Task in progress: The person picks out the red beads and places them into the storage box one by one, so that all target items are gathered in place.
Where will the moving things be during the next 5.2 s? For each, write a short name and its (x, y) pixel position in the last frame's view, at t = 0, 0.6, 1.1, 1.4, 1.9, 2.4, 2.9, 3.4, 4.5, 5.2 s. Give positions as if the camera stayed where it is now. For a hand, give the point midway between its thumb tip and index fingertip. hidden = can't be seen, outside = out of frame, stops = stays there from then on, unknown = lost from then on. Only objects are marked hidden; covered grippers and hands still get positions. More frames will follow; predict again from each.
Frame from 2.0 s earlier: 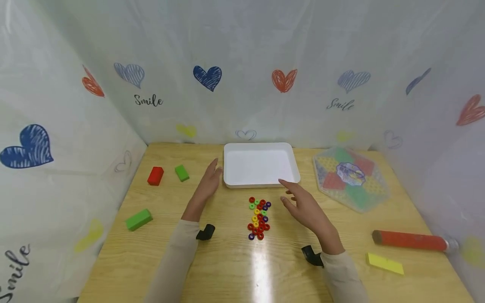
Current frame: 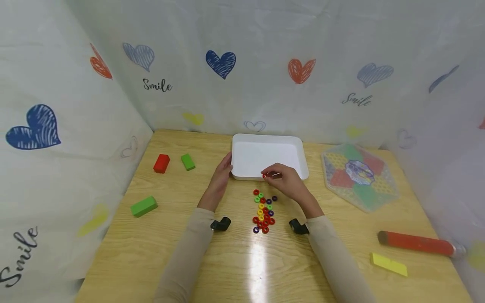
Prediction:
red ring bead: (264, 176) (249, 148) (244, 143) (241, 144) (238, 148) stops
red ring bead: (256, 192) (256, 192) (256, 192) (256, 192) (256, 192) (256, 192) (256, 192) (256, 192) (257, 194) (267, 167)
right hand: (261, 177) (245, 148) (240, 143) (238, 145) (235, 149) (237, 150) (242, 149) (251, 186) (253, 197) (263, 170)

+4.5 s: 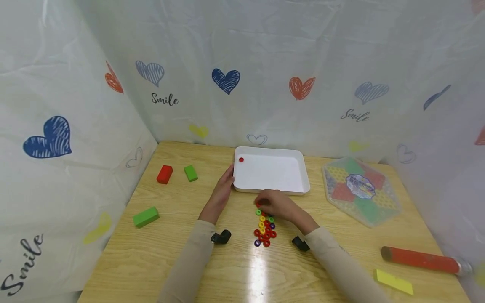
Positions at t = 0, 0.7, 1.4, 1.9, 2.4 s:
red ring bead: (258, 205) (268, 177) (259, 154) (252, 156) (251, 159)
right hand: (254, 207) (264, 180) (257, 157) (250, 160) (249, 162)

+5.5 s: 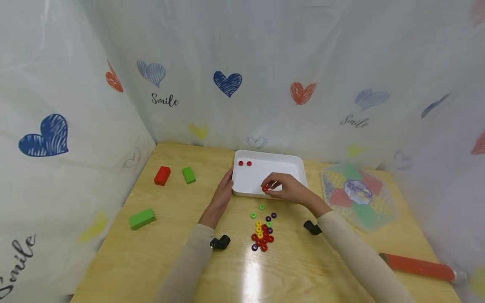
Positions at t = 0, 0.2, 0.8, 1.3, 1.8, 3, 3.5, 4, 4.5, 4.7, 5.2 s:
red ring bead: (265, 189) (264, 175) (254, 166) (246, 167) stops
right hand: (262, 191) (260, 178) (251, 168) (243, 170) (242, 171) (258, 175) (263, 206) (263, 229) (262, 233) stops

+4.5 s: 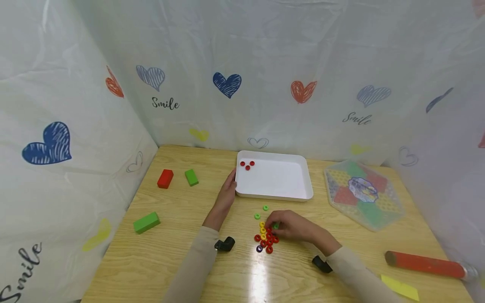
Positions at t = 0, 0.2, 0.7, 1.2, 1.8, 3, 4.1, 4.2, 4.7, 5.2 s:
red ring bead: (268, 230) (268, 230) (267, 229) (266, 211) (258, 175) (246, 161) stops
right hand: (266, 234) (265, 235) (264, 233) (265, 214) (256, 178) (244, 165) (248, 163) (249, 163) (253, 175) (252, 203)

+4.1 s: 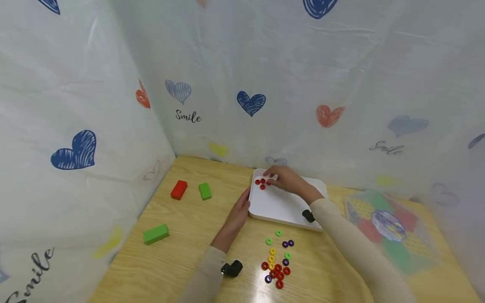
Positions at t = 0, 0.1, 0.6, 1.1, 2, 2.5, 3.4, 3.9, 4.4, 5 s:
red ring bead: (264, 266) (264, 266) (264, 266) (264, 266) (264, 266) (266, 262) (263, 263) (279, 227) (286, 200) (280, 182)
right hand: (265, 181) (266, 181) (269, 195) (266, 226) (265, 264) (264, 265) (259, 267) (275, 230) (282, 202) (277, 184)

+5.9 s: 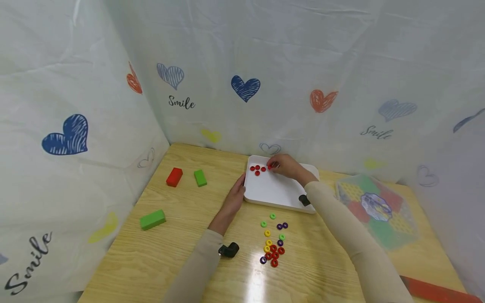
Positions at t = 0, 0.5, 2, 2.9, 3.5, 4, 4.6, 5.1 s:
right hand: (268, 169) (267, 171) (275, 193) (282, 231) (282, 247) (281, 250) (277, 255) (278, 256)

